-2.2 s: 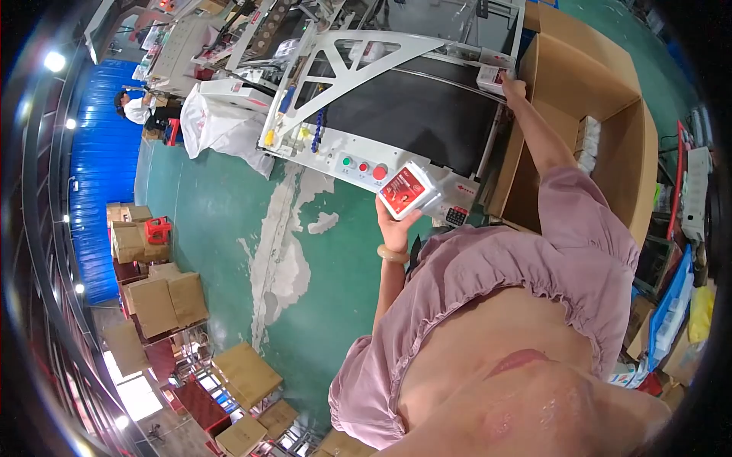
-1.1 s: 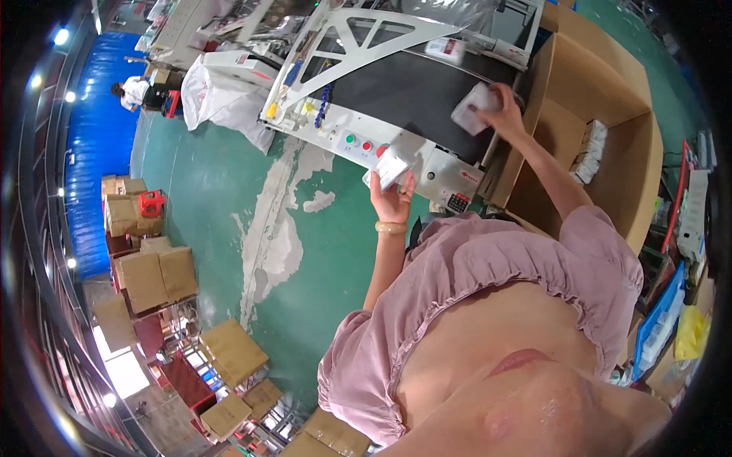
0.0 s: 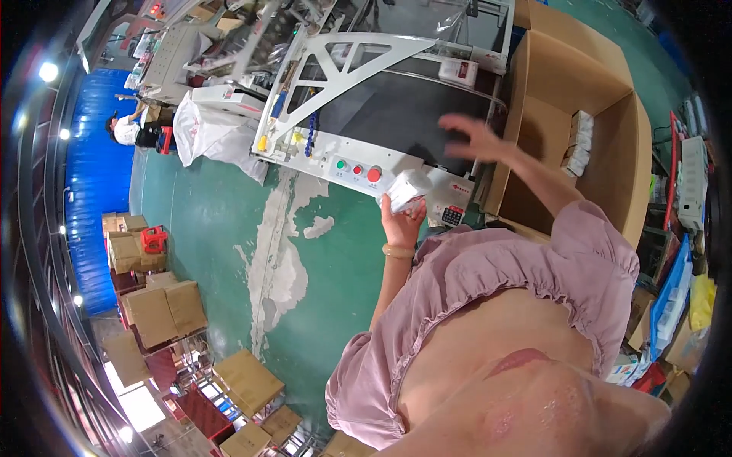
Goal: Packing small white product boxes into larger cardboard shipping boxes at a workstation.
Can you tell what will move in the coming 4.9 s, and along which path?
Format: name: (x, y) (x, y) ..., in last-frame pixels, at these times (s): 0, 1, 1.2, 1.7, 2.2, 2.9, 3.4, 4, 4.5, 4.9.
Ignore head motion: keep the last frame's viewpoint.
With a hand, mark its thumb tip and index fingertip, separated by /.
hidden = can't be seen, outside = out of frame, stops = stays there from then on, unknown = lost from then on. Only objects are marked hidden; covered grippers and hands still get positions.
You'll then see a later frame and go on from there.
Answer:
small white box with red label: (406, 190) (493, 75) (476, 80) (486, 83) stops
small white box with red label: (583, 119) (583, 119) (583, 119) (583, 119) (581, 126) (574, 116) (600, 74) (455, 58) (468, 69) (480, 79)
small white box with red label: hidden hidden hidden hidden hidden (567, 137) (549, 125) (367, 225) (362, 211) (359, 215)
left hand: (383, 199)/(402, 191) (402, 195)/(414, 195) (395, 208)/(407, 207) (494, 189)/(502, 187) (557, 175)/(560, 184) (558, 156)/(567, 156) (525, 126)/(525, 108) (360, 230)/(368, 214) (386, 220)/(367, 203) (387, 232)/(369, 211)
right hand: (450, 153)/(444, 123) (493, 73)/(513, 76) (480, 75)/(506, 81) (492, 80)/(501, 84) (574, 148)/(583, 136) (572, 132)/(583, 118) (606, 118)/(617, 73) (458, 52)/(472, 46) (473, 73)/(483, 53) (492, 89)/(489, 66)

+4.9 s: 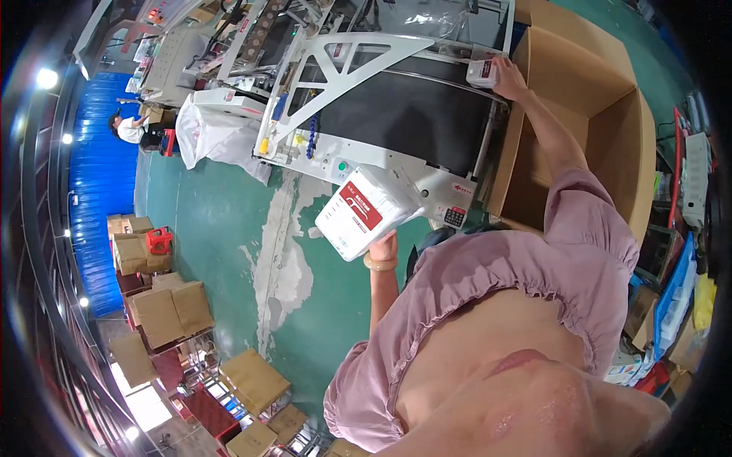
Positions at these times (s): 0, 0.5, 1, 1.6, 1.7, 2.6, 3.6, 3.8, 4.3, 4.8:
small white box with red label: (483, 73) (481, 76) (398, 63) (398, 63) (398, 63) hidden hidden hidden hidden hidden
small white box with red label: (361, 213) (361, 207) (406, 169) (481, 55) (488, 67) (477, 72) hidden hidden hidden hidden
small white box with red label: hidden hidden (430, 194) (382, 195) (379, 197) (384, 195) (401, 119) (448, 62) (484, 76) (468, 77)
small white box with red label: hidden hidden hidden hidden hidden hidden (409, 172) (403, 174) (392, 186) (410, 173)
small white box with red label: hidden hidden hidden hidden hidden hidden (427, 193) (421, 196) (412, 206) (429, 194)
left hand: (389, 229)/(371, 208) (391, 226)/(374, 208) (420, 203)/(388, 176) (399, 215)/(377, 194) (397, 217)/(376, 196) (403, 216)/(376, 194) (418, 199)/(385, 174) (412, 202)/(378, 177) (404, 210)/(370, 187) (414, 202)/(382, 177)
right hand: (495, 83)/(492, 60) (495, 84)/(491, 63) (449, 183)/(397, 130) (495, 67)/(495, 36) (500, 78)/(502, 50) (490, 84)/(497, 62) (433, 134)/(418, 97) (463, 78)/(462, 44) (496, 89)/(500, 61) (449, 172)/(416, 131)

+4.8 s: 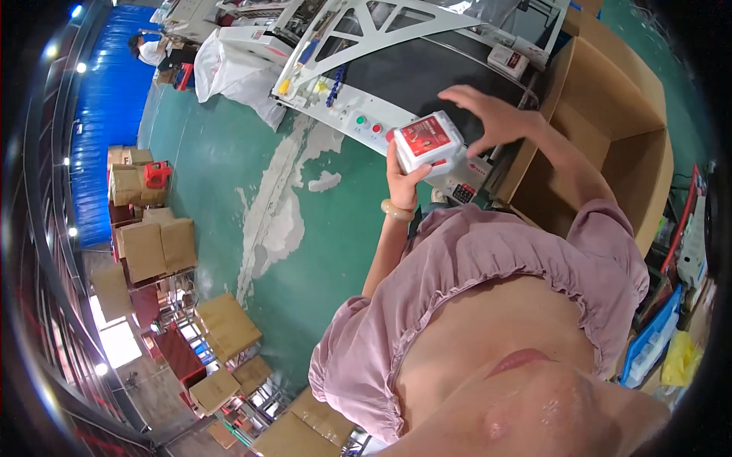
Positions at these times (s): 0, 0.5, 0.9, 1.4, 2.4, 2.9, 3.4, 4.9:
large open cardboard box: (595, 143) (595, 143) (595, 143) (595, 143) (597, 164) (622, 266) (355, 434) (306, 281)
small white box with red label: (428, 141) (468, 79) (520, 39) (517, 69) (466, 46) hidden hidden hidden
small white box with red label: (444, 165) (437, 166) (421, 168) (420, 169) (600, 199) (674, 340) hidden (445, 42)
left hand: (428, 169)/(400, 138) (433, 169)/(418, 137) (411, 168)/(401, 143) (405, 168)/(395, 146) (531, 137)/(520, 133) (540, 226)/(549, 195) (324, 408)/(306, 405) (314, 315)/(312, 313)
right hand: (469, 146)/(445, 99) (493, 79)/(479, 69) (527, 42)/(531, 41) (525, 61)/(533, 73) (589, 215)/(611, 207) (667, 337)/(669, 343) unknown

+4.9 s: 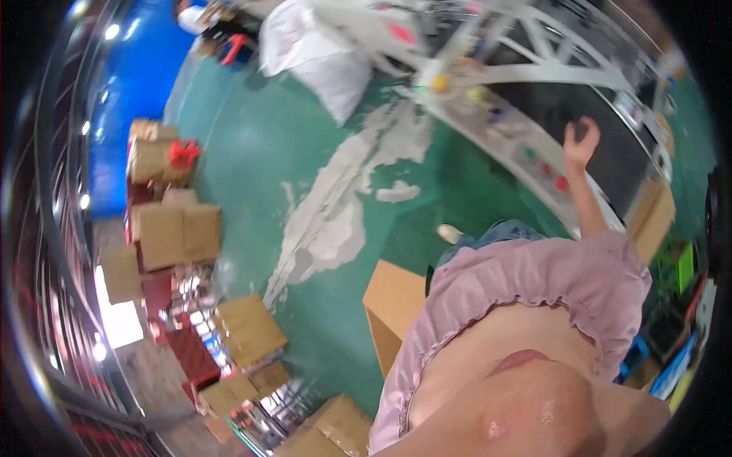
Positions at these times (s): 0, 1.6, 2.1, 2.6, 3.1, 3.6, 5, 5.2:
large open cardboard box: (395, 308) (200, 147) (210, 125) (220, 108) stops
small white box with red label: hidden hidden (280, 29) (280, 29) (281, 29) (265, 23) (200, 25) (202, 23)
left hand: (394, 346)/(392, 343) (196, 157)/(198, 158) (207, 123)/(210, 126) (238, 53)/(232, 53) (237, 48)/(229, 54) (240, 50)/(234, 52) (198, 30)/(205, 24) (200, 28)/(207, 22)
right hand: (568, 129)/(580, 124) (356, 87)/(361, 85) (253, 38)/(257, 35) (285, 34)/(287, 31) (286, 32)/(285, 32) (269, 27)/(269, 25) (207, 22)/(207, 23) (209, 20)/(208, 21)

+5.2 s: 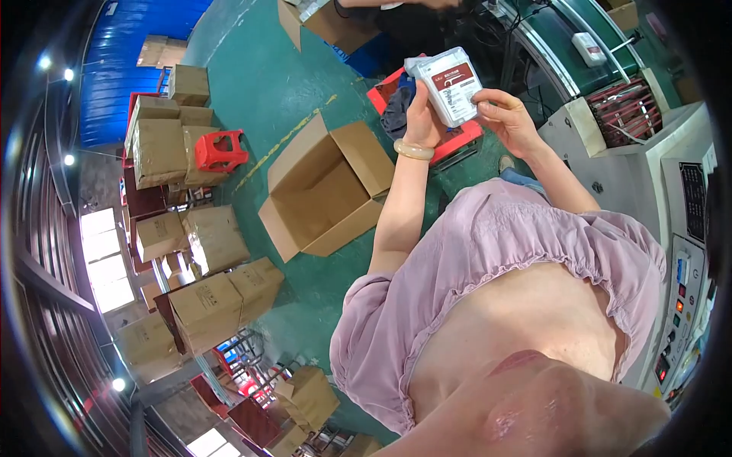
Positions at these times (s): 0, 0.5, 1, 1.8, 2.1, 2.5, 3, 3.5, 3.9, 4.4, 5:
small white box with red label: (453, 87) (464, 74) (468, 86) (469, 89) (462, 95) (475, 121) (494, 99) (488, 54) (487, 57) (485, 57) (475, 58)
small white box with red label: hidden hidden hidden (624, 96) (624, 96) (624, 96) (618, 84) (584, 61) (589, 59) (561, 16) (561, 16)
small white box with red label: hidden hidden hidden hidden hidden hidden hidden hidden (619, 112) (606, 79) (596, 15)
left hand: (413, 81)/(446, 67) (466, 80)/(446, 64) (477, 112)/(443, 73) (468, 114)/(440, 77) (475, 129)/(439, 77) (472, 155)/(441, 98) (484, 113)/(478, 92) (479, 67)/(473, 53) (477, 65)/(474, 56) (473, 64)/(473, 58) (462, 63)/(462, 58)
right hand: (485, 106)/(474, 98) (508, 89)/(491, 78) (487, 91)/(488, 68) (495, 118)/(508, 71) (492, 123)/(502, 74) (486, 148)/(485, 90) (597, 71)/(611, 61) (584, 64)/(597, 72) (593, 67)/(594, 75) (610, 90)/(606, 67) (582, 58)/(595, 44)

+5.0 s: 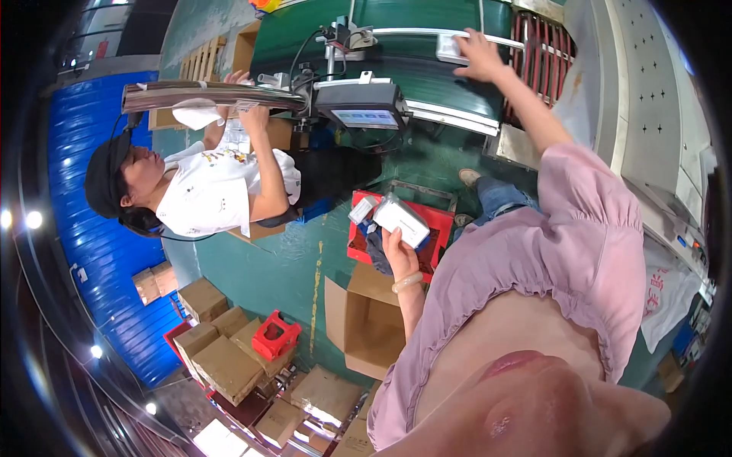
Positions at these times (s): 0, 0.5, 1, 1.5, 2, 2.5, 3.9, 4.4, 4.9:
small white box with red label: (453, 48) (382, 52) (382, 52) (382, 52) (382, 52) hidden hidden hidden hidden
small white box with red label: hidden hidden (539, 77) (513, 67) (441, 48) (385, 48) hidden hidden hidden
small white box with red label: hidden hidden hidden hidden hidden hidden (481, 52) (422, 48) (422, 48)
left hand: (395, 230)/(390, 214) (387, 220)/(390, 201) (390, 220)/(391, 202) (391, 223)/(391, 206) (389, 229)/(390, 212) (390, 225)/(392, 207) (393, 224)/(398, 211) (397, 224)/(400, 209) (403, 229)/(406, 214)
right hand: (466, 69)/(462, 39) (485, 98)/(486, 87) (489, 110)/(487, 100) (522, 82)/(501, 56) (439, 73)/(440, 41) (491, 122)/(493, 110) (490, 70)/(486, 38) (458, 150)/(458, 131) (478, 144)/(476, 132)

